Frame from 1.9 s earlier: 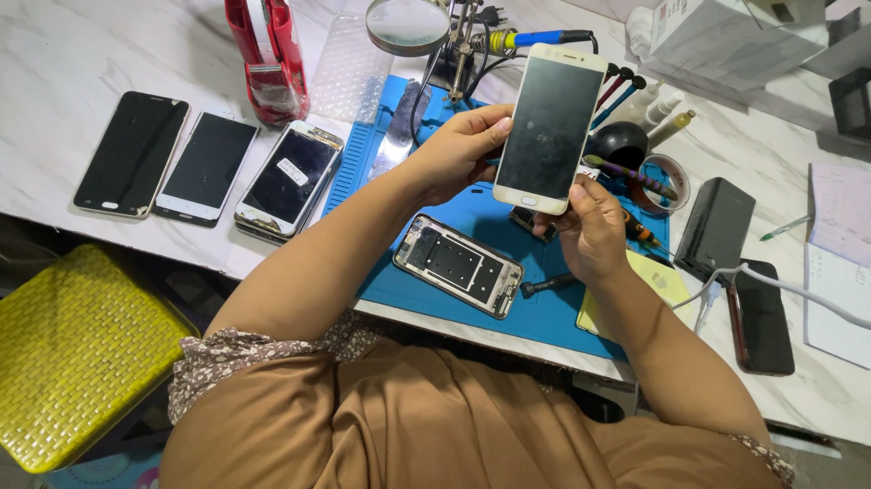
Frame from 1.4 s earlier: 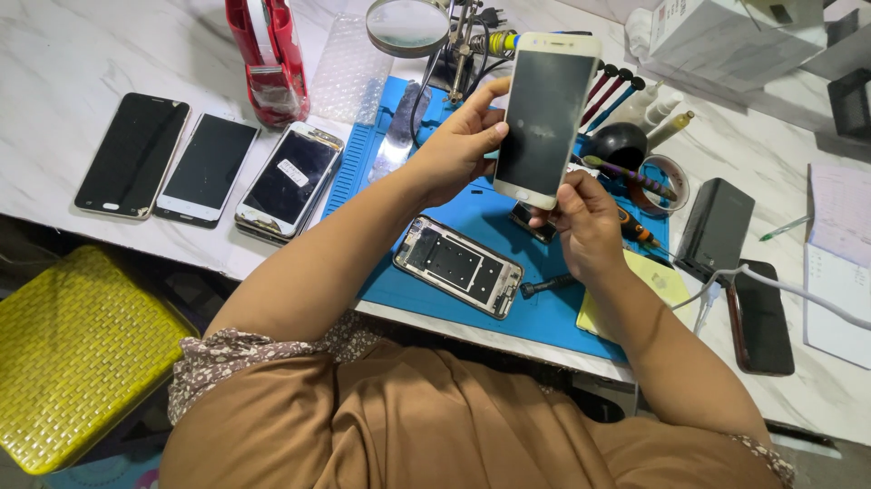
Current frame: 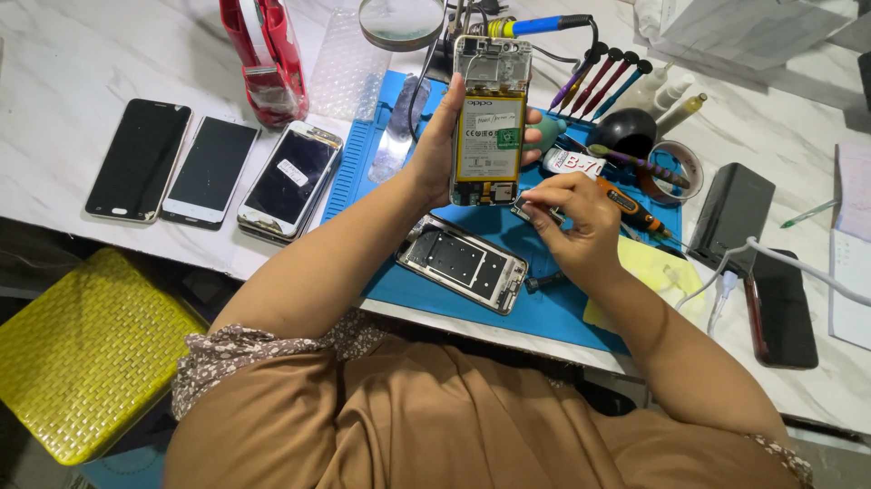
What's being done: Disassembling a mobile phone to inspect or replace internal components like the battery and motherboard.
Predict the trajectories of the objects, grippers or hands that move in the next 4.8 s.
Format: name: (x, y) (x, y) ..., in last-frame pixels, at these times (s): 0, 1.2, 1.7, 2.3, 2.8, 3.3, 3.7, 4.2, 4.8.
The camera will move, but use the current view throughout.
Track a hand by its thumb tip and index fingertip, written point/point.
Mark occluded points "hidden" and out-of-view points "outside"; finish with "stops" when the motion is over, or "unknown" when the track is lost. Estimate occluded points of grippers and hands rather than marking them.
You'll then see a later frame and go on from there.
white Oppo phone body: (490, 122) (475, 109) (485, 116) (494, 126) (498, 132) (518, 156) (526, 175) (537, 176) (538, 176)
yellow-edged phone battery with plastic film: (490, 137) (480, 123) (487, 134) (492, 146) (496, 152) (511, 177) (518, 193) (533, 190) (535, 192)
left hand: (457, 80)/(528, 94) (438, 70)/(507, 71) (452, 80)/(522, 83) (459, 88)/(536, 97) (457, 89)/(544, 111) (484, 109)/(559, 145) (514, 133)/(562, 160) (540, 166)/(564, 152) (531, 166)/(559, 151)
right hand: (527, 206)/(527, 196) (528, 199)/(523, 194) (530, 228)/(546, 202) (526, 217)/(531, 211) (522, 215)/(531, 206) (551, 189)/(570, 145) (552, 186)/(564, 157) (534, 194)/(555, 194) (542, 193)/(557, 201)

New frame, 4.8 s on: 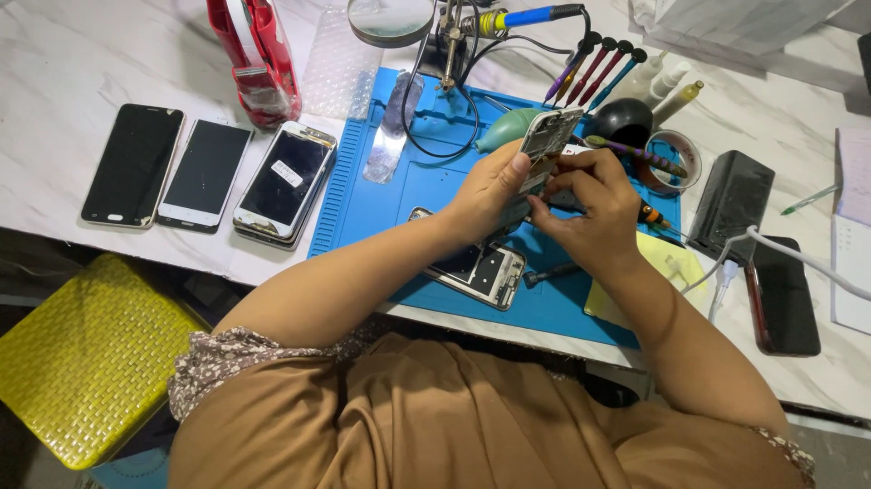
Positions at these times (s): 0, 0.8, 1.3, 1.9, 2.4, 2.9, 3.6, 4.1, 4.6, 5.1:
white Oppo phone body: (532, 170) (527, 167) (530, 169) (533, 171) (534, 174) (529, 171) (521, 172) (511, 168) (518, 174) (520, 180)
yellow-edged phone battery with plastic film: (529, 186) (522, 191) (525, 190) (527, 192) (529, 193) (524, 189) (518, 190) (507, 186) (517, 190) (513, 205)
left hand: (525, 159)/(552, 144) (515, 150)/(556, 145) (518, 154)/(554, 159) (522, 158)/(557, 165) (526, 162)/(563, 173) (517, 151)/(556, 158) (526, 134)/(562, 145) (510, 133)/(553, 144) (505, 140)/(562, 155) (481, 124)/(565, 186)
right hand: (536, 186)/(551, 195) (540, 184)/(557, 199) (539, 190)/(561, 205) (542, 192)/(566, 211) (542, 192)/(570, 217) (549, 185)/(562, 201) (549, 175)/(550, 188) (536, 189)/(550, 201) (535, 185)/(543, 201) (537, 198)/(551, 236)

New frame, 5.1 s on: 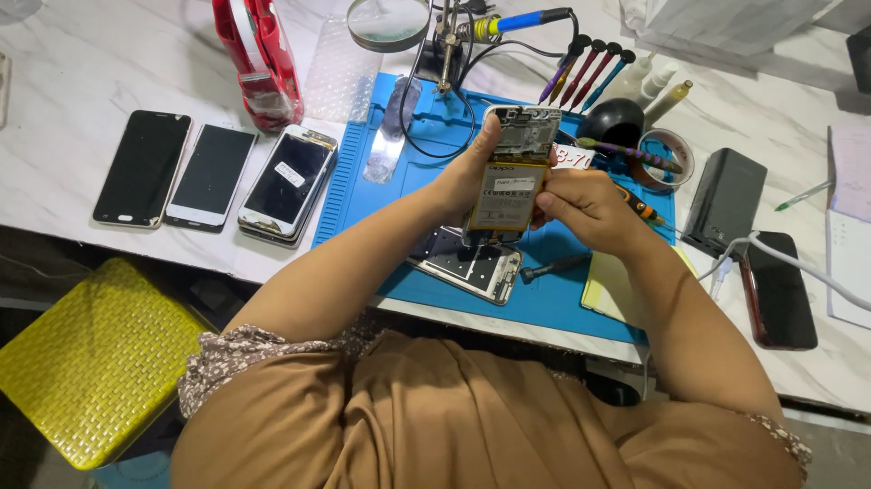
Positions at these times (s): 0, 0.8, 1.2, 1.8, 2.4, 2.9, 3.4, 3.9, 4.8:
white Oppo phone body: (513, 174) (509, 155) (507, 149) (510, 152) (512, 163) (523, 168) (530, 180) (538, 176) (407, 52)
yellow-edged phone battery with plastic film: (508, 198) (500, 216) (519, 198) (519, 212) (530, 201) (554, 199) (555, 210) (640, 197) (761, 107)
left hand: (475, 120)/(557, 179) (494, 135)/(528, 125) (481, 133)/(541, 132) (503, 118)/(546, 157) (516, 106)/(558, 148) (514, 238)/(561, 207) (513, 254)/(561, 229) (491, 237)/(516, 233) (431, 99)/(458, 18)
right hand: (531, 192)/(545, 229) (492, 249)/(507, 247) (494, 228)/(513, 187) (503, 216)/(513, 219) (510, 212)/(504, 207) (528, 217)/(517, 223) (532, 230)/(519, 227) (614, 219)/(596, 191) (730, 127)/(747, 79)

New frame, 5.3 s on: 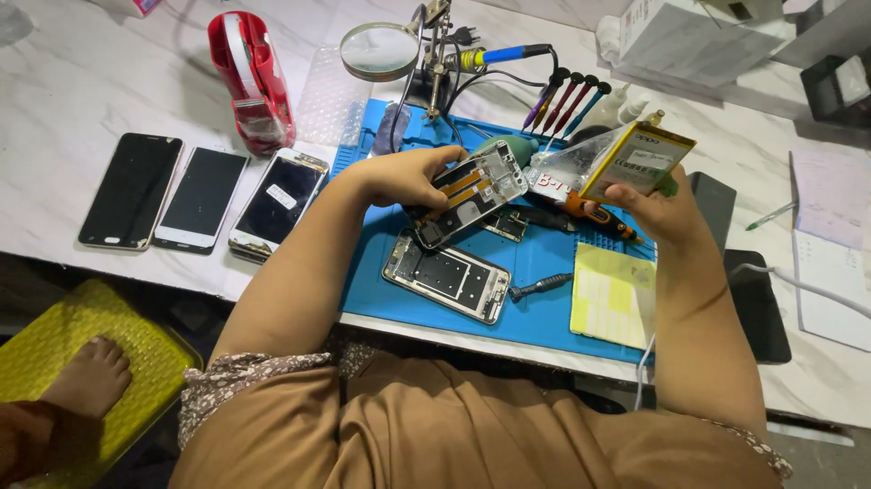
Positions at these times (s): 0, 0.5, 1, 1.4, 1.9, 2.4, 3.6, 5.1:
white Oppo phone body: (465, 194) (441, 210) stops
yellow-edged phone battery with plastic film: (637, 164) (609, 180) (571, 219) (564, 220) (584, 205) (584, 195) (550, 209) (525, 217)
left hand: (445, 207)/(476, 158) (464, 186)/(463, 185) (510, 172)/(536, 218) (519, 205)/(525, 207) (510, 215)/(523, 210) (514, 198)/(512, 186) (516, 167)/(503, 106) (526, 191)/(512, 188)
right hand: (601, 186)/(593, 177) (575, 201)/(571, 194) (539, 250)/(526, 236) (543, 261)/(534, 240) (561, 243)/(548, 222) (564, 213)/(550, 208) (567, 186)/(553, 175) (545, 189)/(530, 186)

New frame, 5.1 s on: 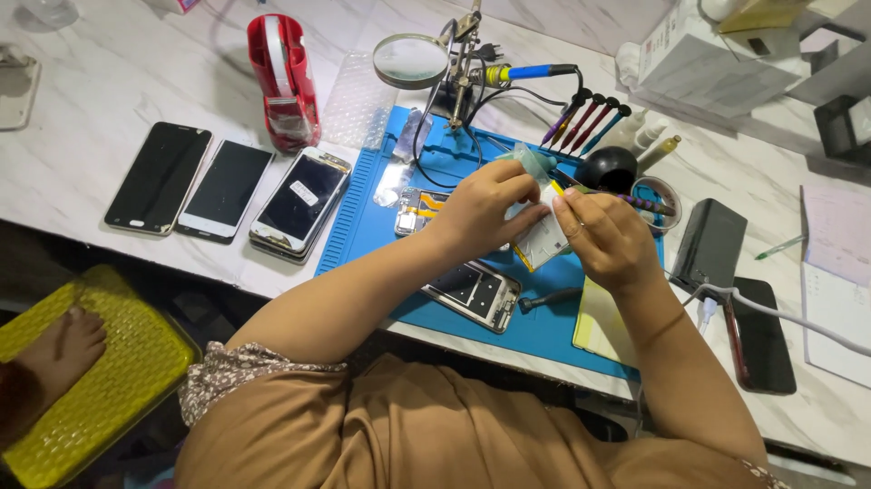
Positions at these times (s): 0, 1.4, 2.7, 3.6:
yellow-edged phone battery with plastic film: (542, 231) (543, 223) (574, 204) (549, 211)
left hand: (545, 205)/(531, 201) (491, 145)/(490, 153) (559, 220)/(564, 161) (531, 196)/(554, 177)
right hand: (564, 205)/(550, 201) (575, 214)/(566, 204) (546, 216)/(572, 194) (594, 213)/(575, 201)

